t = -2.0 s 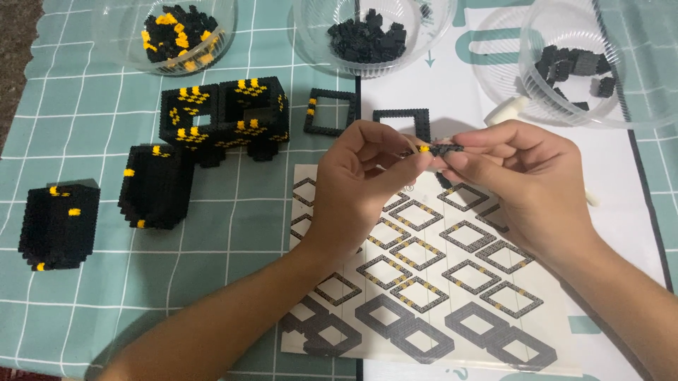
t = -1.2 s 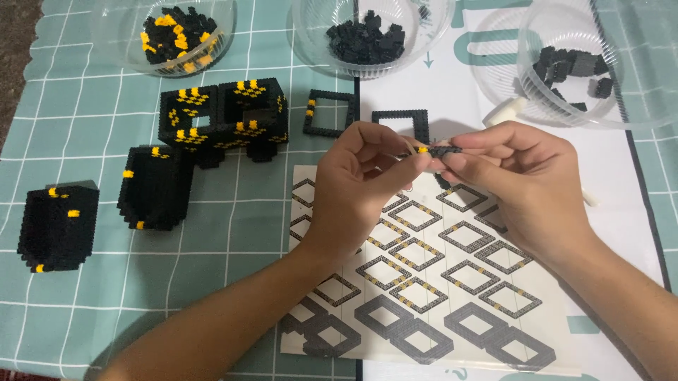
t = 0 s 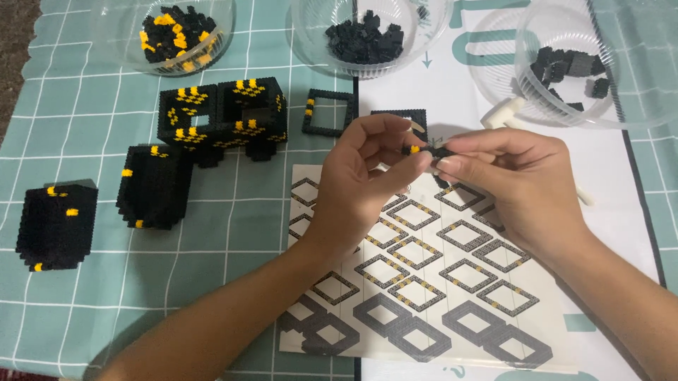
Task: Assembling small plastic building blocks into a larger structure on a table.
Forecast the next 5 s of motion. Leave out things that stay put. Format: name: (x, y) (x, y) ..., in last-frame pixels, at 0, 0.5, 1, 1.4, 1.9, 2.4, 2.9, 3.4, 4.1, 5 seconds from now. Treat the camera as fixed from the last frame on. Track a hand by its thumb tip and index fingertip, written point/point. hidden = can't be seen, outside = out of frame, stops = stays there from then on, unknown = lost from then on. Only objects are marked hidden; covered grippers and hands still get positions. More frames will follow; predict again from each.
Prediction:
black block strip with yellow band: (426, 151) (428, 157) (428, 158) (429, 160) (434, 157) (443, 151) (450, 147) (482, 114) (478, 124) (467, 135)
short black block piece: (441, 181) (441, 181) (441, 181) (441, 181) (441, 181) (441, 181) (441, 181) (442, 197) (413, 132) (417, 133)
left hand: (421, 162)/(409, 130) (425, 168)/(409, 131) (426, 169)/(403, 139) (427, 170)/(407, 139) (432, 172)/(416, 137) (434, 175)/(419, 125) (433, 177)/(422, 121) (440, 198)/(452, 186) (397, 133)/(417, 129) (408, 144)/(414, 122)
right hand: (448, 166)/(453, 145) (443, 173)/(449, 145) (442, 178)/(448, 142) (443, 181)/(446, 134) (452, 173)/(453, 128) (460, 168)/(459, 123) (470, 160)/(464, 127) (490, 127)/(484, 106) (476, 137)/(479, 111) (463, 148)/(456, 128)

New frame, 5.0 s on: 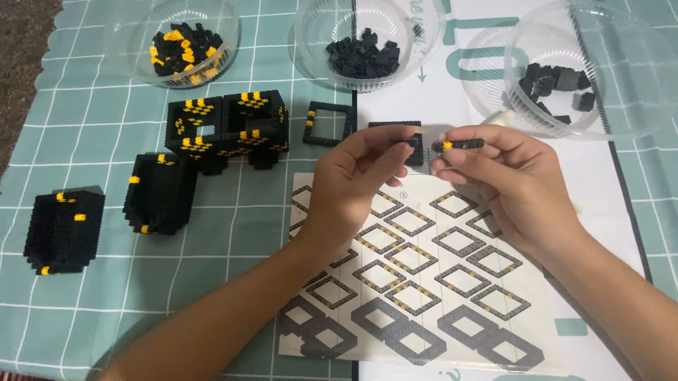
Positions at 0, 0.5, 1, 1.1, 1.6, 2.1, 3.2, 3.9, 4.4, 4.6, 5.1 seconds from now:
black block strip with yellow band: (459, 145) (455, 148) (448, 154) (447, 154) (446, 155) (445, 156) (443, 158) (435, 155) (441, 176) (442, 192) (443, 191)
short black block piece: (411, 143) (417, 149) (419, 156) (420, 156) (418, 156) (418, 155) (417, 156) (409, 153) (422, 174) (427, 190) (431, 191)
small white plastic mallet: (503, 119) (503, 119) (503, 119) (503, 119) (503, 119) (503, 119) (503, 119) (503, 119) (503, 119) (503, 119) (498, 156)
left hand: (402, 153)/(408, 133) (407, 157)/(412, 140) (411, 165)/(417, 148) (411, 164)/(416, 147) (411, 164)/(416, 149) (410, 163)/(414, 150) (411, 164)/(412, 151) (409, 163)/(408, 147) (426, 182)/(426, 176) (426, 194)/(423, 194) (427, 191)/(427, 190)
right hand: (455, 157)/(449, 138) (451, 160)/(445, 142) (449, 165)/(441, 148) (448, 165)/(439, 149) (447, 166)/(438, 150) (448, 168)/(440, 149) (446, 170)/(438, 151) (444, 171)/(438, 142) (525, 149)/(539, 146) (558, 170)/(574, 154) (541, 181)/(530, 176)

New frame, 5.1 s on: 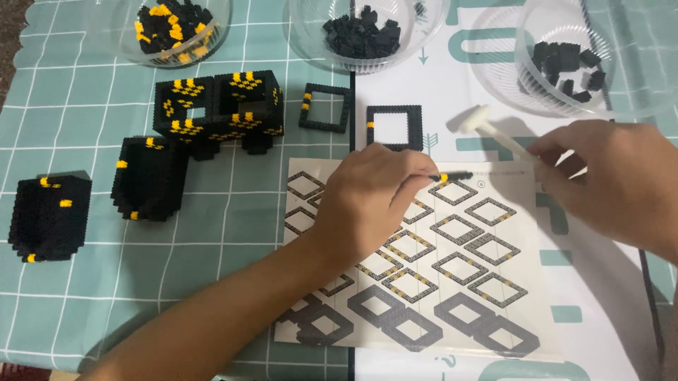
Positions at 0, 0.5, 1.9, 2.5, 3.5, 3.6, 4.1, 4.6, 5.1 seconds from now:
black block strip with yellow band: (445, 177) (444, 191) (430, 181) (430, 183) (412, 183) (434, 180) (431, 183) (431, 188) (438, 188)
short black block piece: (432, 177) (422, 192) (414, 183) (415, 183) hidden hidden (417, 183) stops
small white plastic mallet: (503, 140) (521, 160) (485, 170) (486, 168) (453, 175) (452, 184) (487, 176) (515, 176) (515, 176)
left hand: (428, 176)/(428, 176) (432, 192)/(435, 177) (408, 188)/(414, 152) (406, 188)/(411, 152) (412, 195)/(411, 148) (409, 191)/(410, 148) (407, 188)/(412, 149) (404, 185)/(415, 150) (446, 228)/(454, 170)
right hand: (542, 167)/(531, 163) (568, 181)/(557, 170) (570, 194)/(526, 173) (564, 194)/(521, 172) (530, 204)/(490, 175) (537, 210)/(493, 179) (580, 206)/(529, 173) (613, 148)/(614, 132) (655, 39)/(644, 19)

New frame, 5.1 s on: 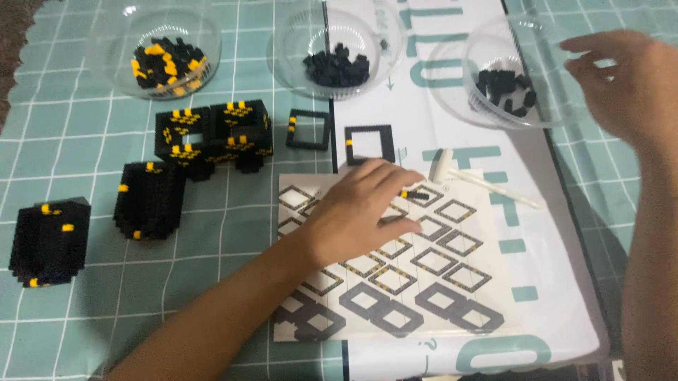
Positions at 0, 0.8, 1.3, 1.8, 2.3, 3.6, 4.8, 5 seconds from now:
black block strip with yellow band: (409, 195) (411, 191) (405, 194) (408, 194) (396, 167) (388, 169) (403, 171) (404, 172)
short black block piece: (393, 191) (397, 188) (391, 192) (392, 193) hidden (368, 172) hidden hidden
small black block: hidden hidden (542, 112) (446, 143) (452, 144) (419, 170) stops
left hand: (418, 228)/(421, 178) (421, 229)/(419, 177) (418, 228)/(419, 172) (417, 206)/(420, 182) (398, 174)/(410, 151) (406, 177)/(415, 159) stops
right hand: (567, 68)/(558, 53) (549, 103)/(549, 104) (560, 106)/(538, 105) (453, 146)/(446, 141) (450, 157)/(449, 139) (422, 183)/(417, 165) (421, 186)/(421, 175) (420, 186)/(420, 175)

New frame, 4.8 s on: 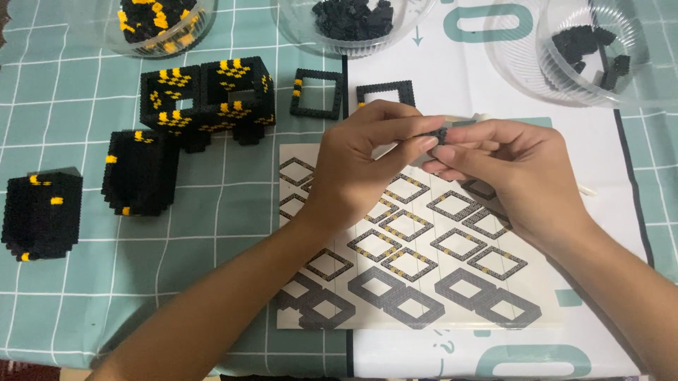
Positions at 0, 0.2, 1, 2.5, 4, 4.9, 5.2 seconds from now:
black block strip with yellow band: (424, 135) (425, 137) (425, 138) hidden (412, 143) (384, 132) (385, 133)
short black block piece: hidden hidden hidden hidden (388, 145) (361, 137) (362, 137)
small black block: (441, 135) (441, 137) (440, 137) (447, 146) (444, 150) (420, 141) (421, 140)
left hand: (425, 141)/(438, 120) (425, 142)/(437, 119) (422, 141)/(438, 121) (430, 145)/(448, 134) (443, 152)/(441, 115) (419, 135)/(410, 128) (421, 134)/(412, 99)
right hand: (444, 154)/(445, 142) (443, 155)/(443, 142) (440, 156)/(442, 142) (448, 159)/(438, 144) (450, 162)/(471, 148) (590, 61)/(593, 59) (586, 66)/(579, 59)

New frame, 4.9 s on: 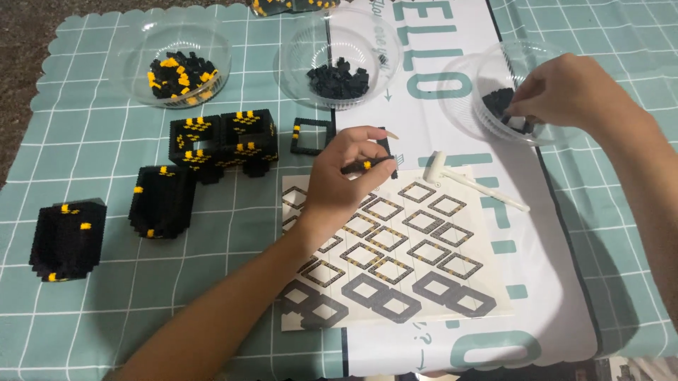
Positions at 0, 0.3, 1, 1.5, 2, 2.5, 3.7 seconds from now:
short black block piece: (350, 168) (350, 168) (347, 163) (355, 154) (348, 153) stops
small black block: (393, 170) (393, 170) (384, 146) (398, 153) (394, 150) stops
small black block: hidden hidden (394, 157) (408, 161) (404, 163) (395, 168) (392, 173)
left hand: (392, 166)/(385, 161) (393, 165)/(385, 141) (385, 157)/(385, 137) (397, 166)/(385, 132) (394, 168)/(389, 149) stops
right hand: (513, 113)/(516, 112) (513, 117)/(508, 111) (406, 160)/(400, 154) (406, 171)/(404, 155) (403, 177)/(403, 158) (399, 179)/(406, 162) (398, 185)/(411, 175)

